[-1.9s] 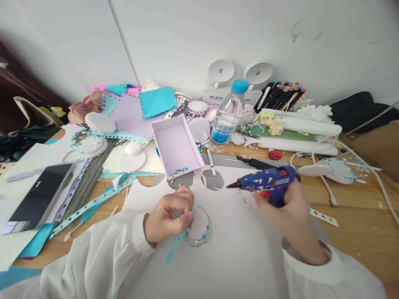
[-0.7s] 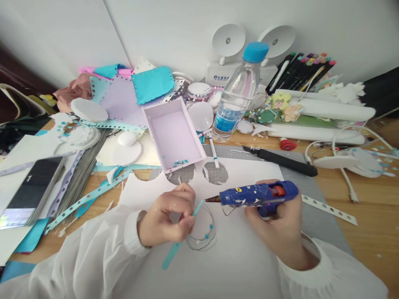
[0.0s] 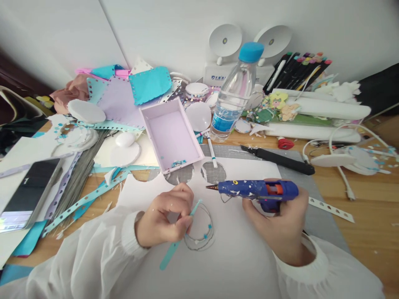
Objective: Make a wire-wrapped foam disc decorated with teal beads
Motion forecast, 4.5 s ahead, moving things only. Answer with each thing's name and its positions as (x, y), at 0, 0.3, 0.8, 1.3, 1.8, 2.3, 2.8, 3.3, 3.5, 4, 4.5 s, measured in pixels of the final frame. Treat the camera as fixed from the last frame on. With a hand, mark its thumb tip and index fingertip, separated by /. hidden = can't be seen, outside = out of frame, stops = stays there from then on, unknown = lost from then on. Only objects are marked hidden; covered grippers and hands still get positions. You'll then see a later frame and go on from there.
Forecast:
blue hot glue gun: (261, 191) (259, 192) (252, 190) (263, 187) (277, 185) (267, 184) stops
teal tweezers: (180, 236) (180, 236) (181, 235) (179, 238) (172, 298) (209, 292) (263, 242) (280, 221) (267, 237) (265, 252) (267, 246)
wire-wrapped white foam disc with teal beads: (199, 226) (199, 226) (199, 226) (199, 226) (199, 226) (199, 226) (199, 226) (202, 214) (202, 215) (201, 219) (200, 218)
left hand: (197, 215)/(181, 233) (198, 215)/(182, 233) (198, 216)/(182, 233) (198, 214)/(182, 235) (197, 260)/(180, 282) (210, 244)/(216, 274) (224, 226)/(219, 229) (201, 234)/(209, 204) (198, 234)/(209, 196) (195, 236)/(210, 198) (192, 234)/(209, 198)
right hand: (245, 196)/(265, 185) (243, 197)/(270, 185) (257, 191)/(256, 186) (277, 193)/(271, 186) (270, 199)/(274, 192) (250, 260)/(265, 260) (251, 226)/(267, 260) (266, 209)/(285, 219) (254, 224)/(275, 237) (244, 238)/(277, 256) (246, 233)/(277, 247)

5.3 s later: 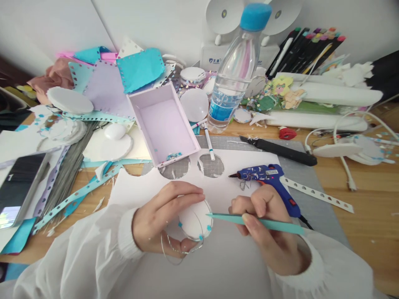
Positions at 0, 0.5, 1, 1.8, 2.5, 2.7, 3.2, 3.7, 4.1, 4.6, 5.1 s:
teal tweezers: (257, 223) (277, 209) (271, 216) (310, 184) (194, 170) (190, 172) (192, 182) (211, 194) (217, 202) (242, 187) (212, 183)
wire-wrapped white foam disc with teal beads: (196, 219) (193, 212) (191, 208) (190, 213) stops
shallow lilac box: (163, 125) (163, 125) (163, 125) (164, 129) (169, 138) (168, 137) (168, 136) (171, 139) (167, 140) (166, 124) (167, 124)
small bunch of teal beads: hidden hidden hidden hidden (179, 162) (178, 163) (178, 166) (190, 178) (190, 185) (194, 183) (194, 183)
left hand: (191, 234)/(206, 197) (188, 230)/(201, 189) (192, 236)/(195, 181) (161, 170)/(170, 164) (166, 185)/(175, 182) (167, 186)/(176, 182) (167, 187)/(177, 183) (167, 187)/(179, 185) (166, 186)/(180, 183) (159, 163)/(168, 158) (169, 178)/(184, 171)
right hand: (248, 213)/(262, 220) (271, 197)/(278, 205) (258, 203)/(264, 208) (293, 178)/(290, 178) (185, 170)/(187, 175) (182, 172)/(185, 178) (189, 181)/(191, 189) (212, 194)/(216, 208) (219, 201)/(222, 215) (236, 187)/(241, 188) (218, 191)/(213, 198)

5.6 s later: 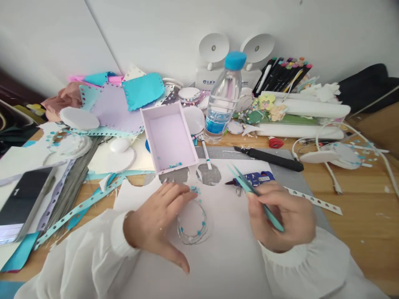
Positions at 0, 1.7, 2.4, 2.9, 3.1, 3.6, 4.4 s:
teal tweezers: (257, 198) (213, 213) (214, 214) (216, 212) (214, 215) (214, 213) (220, 211)
wire-wrapped white foam disc with teal beads: (192, 221) hidden (182, 229) stops
right hand: (248, 196)/(253, 206) (218, 216)/(224, 233) (219, 217)/(225, 234) (220, 215)/(227, 232) (218, 216)/(225, 234) (216, 214)/(225, 230) (222, 212)/(234, 228)

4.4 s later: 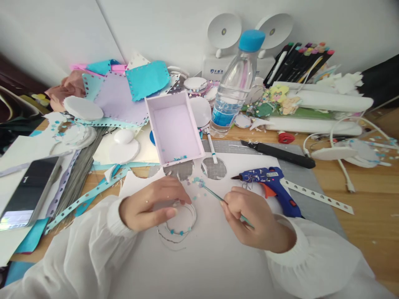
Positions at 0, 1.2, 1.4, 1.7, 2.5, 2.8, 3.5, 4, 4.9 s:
blue hot glue gun: (269, 179) (269, 179) (269, 179) (269, 179) (269, 179) (269, 179) (266, 177) (257, 194) (258, 199)
teal tweezers: (226, 204) (231, 215) (231, 215) (230, 210) (190, 202) (184, 208) (157, 221) (167, 229) (170, 232)
left hand: (178, 210)/(196, 206) (192, 201)/(196, 205) (193, 201)/(196, 204) (192, 200)/(195, 204) (184, 194)/(190, 208) (177, 185)/(180, 204) (177, 194)/(165, 220) (187, 206)/(173, 230) (190, 210)/(173, 234)
right hand: (228, 205)/(240, 222) (231, 214)/(255, 232) (232, 214)/(255, 231) (233, 209)/(254, 221) (197, 229)/(205, 245) (190, 229)/(192, 239) (262, 191)/(276, 183) (241, 200)/(260, 192) (239, 202)/(259, 192)

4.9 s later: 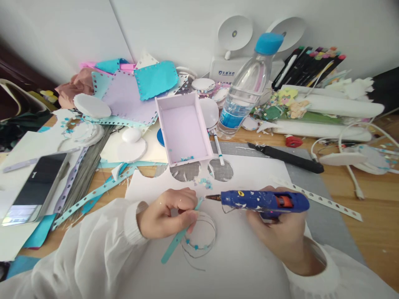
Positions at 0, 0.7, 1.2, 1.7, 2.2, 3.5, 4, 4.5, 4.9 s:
blue hot glue gun: (265, 202) (283, 179) stops
teal tweezers: (181, 233) (194, 242) (241, 270) (275, 228) (273, 246) (235, 246) (264, 234) (260, 226) (258, 221)
wire-wrapped white foam disc with teal beads: (200, 233) (200, 233) (200, 233) (198, 228) (198, 206) (198, 212) (197, 212) (198, 214) (197, 215)
left hand: (201, 211)/(183, 235) (203, 199)/(204, 230) (233, 224)/(219, 254) (194, 273)/(223, 226) (200, 227)/(210, 191) (200, 230)/(209, 193) stops
right hand: (248, 204)/(268, 195) (283, 208)/(297, 206) (232, 249)/(229, 260) (257, 211)/(278, 224) (253, 232)/(279, 243) (237, 241)/(242, 262) (247, 228)/(264, 232) (249, 213)/(258, 221) (248, 209)/(258, 217)

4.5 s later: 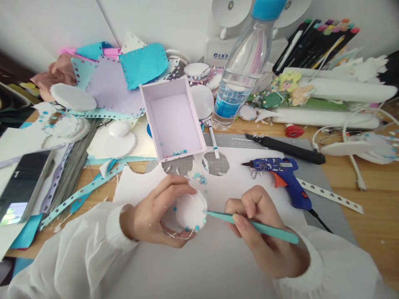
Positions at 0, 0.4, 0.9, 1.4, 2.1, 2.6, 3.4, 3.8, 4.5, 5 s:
teal tweezers: (252, 226) (251, 220) (256, 210) (266, 239) (258, 252) (254, 245) (257, 215) (265, 202) (253, 194) (239, 208)
wire-wrapped white foam disc with teal beads: (190, 211) (190, 212) (191, 208) (191, 205) (192, 206) (191, 207) (190, 214) (190, 211) (182, 213) (178, 208)
left hand: (189, 230)/(198, 192) (189, 230)/(198, 194) (189, 228)/(201, 193) (191, 223)/(200, 192) (192, 223)/(198, 196) (192, 225)/(199, 198) (185, 234)/(199, 197) (184, 233)/(196, 184) (176, 238)/(196, 201) (175, 233)/(178, 187)
right hand: (241, 212)/(251, 221) (240, 208)/(251, 216) (248, 196)/(258, 205) (252, 225)/(266, 236) (238, 243)/(263, 256) (235, 242)/(252, 247) (250, 204)/(260, 211) (258, 192)/(265, 199) (241, 194)/(244, 187) (225, 205)/(226, 201)

